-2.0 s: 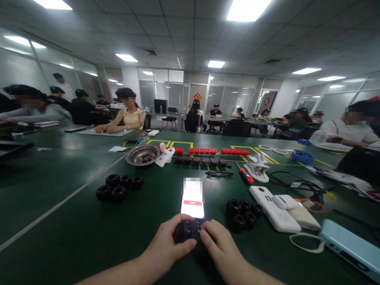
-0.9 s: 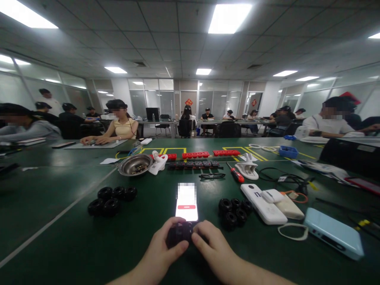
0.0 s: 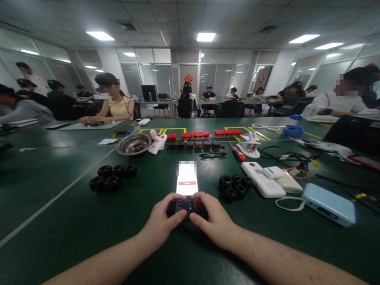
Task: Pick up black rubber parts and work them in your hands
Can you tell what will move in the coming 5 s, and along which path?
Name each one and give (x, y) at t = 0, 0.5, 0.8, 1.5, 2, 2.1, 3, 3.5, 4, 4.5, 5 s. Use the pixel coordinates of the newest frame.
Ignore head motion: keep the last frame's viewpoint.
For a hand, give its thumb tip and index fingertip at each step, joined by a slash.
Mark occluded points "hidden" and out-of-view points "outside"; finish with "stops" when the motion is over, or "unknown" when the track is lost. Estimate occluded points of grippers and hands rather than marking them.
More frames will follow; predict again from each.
right hand: (191, 214)/(191, 203) (191, 213)/(189, 200) (191, 207)/(195, 214) (191, 214)/(189, 206) (191, 217)/(189, 202) (190, 220)/(188, 196) (191, 210)/(190, 208) (191, 210)/(193, 212) (191, 210)/(191, 209) (191, 213)/(190, 199) (190, 216)/(188, 197)

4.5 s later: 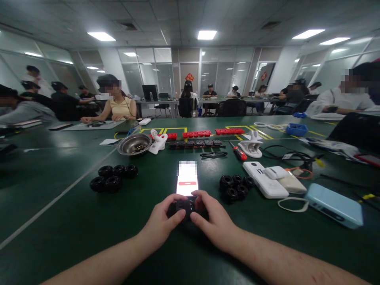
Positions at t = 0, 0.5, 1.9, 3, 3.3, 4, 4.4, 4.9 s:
left hand: (186, 209)/(187, 201) (186, 207)/(187, 201) (185, 210)/(188, 199) (185, 209)/(186, 199) (183, 203)/(184, 199) (186, 209)/(185, 197) (181, 202)/(183, 199) (183, 203)/(185, 200)
right hand: (191, 215)/(190, 200) (190, 218)/(188, 198) (189, 215)/(191, 208) (190, 213)/(191, 213) (190, 213)/(187, 199) (190, 210)/(192, 212) (188, 220)/(185, 206) (188, 220)/(188, 210)

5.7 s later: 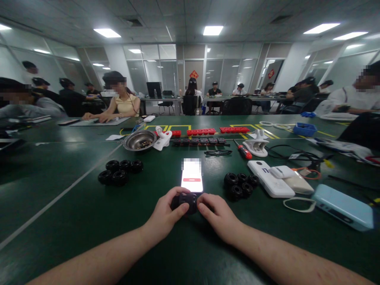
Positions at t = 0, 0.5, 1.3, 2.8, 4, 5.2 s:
left hand: (190, 203)/(189, 195) (190, 200)/(190, 196) (193, 206)/(192, 197) (193, 206)/(192, 198) (194, 216)/(194, 201) (194, 210)/(193, 196)
right hand: (196, 206)/(199, 210) (195, 209)/(197, 206) (195, 207)/(200, 211) (194, 209)/(199, 209) (196, 205)/(203, 216) (194, 214)/(196, 207)

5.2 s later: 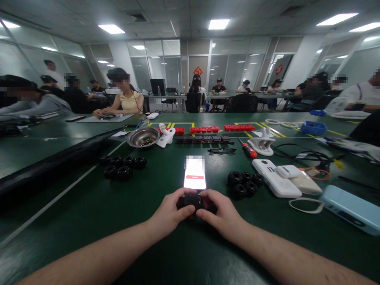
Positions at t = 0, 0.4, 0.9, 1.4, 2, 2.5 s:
left hand: (197, 207)/(196, 193) (199, 215)/(198, 192) (198, 217)/(198, 194) (198, 210)/(198, 194) (198, 217)/(198, 194) (196, 205)/(196, 191)
right hand: (197, 211)/(199, 203) (199, 204)/(204, 207) (199, 204)/(204, 208) (199, 212)/(198, 194) (200, 209)/(203, 209) (199, 208)/(198, 196)

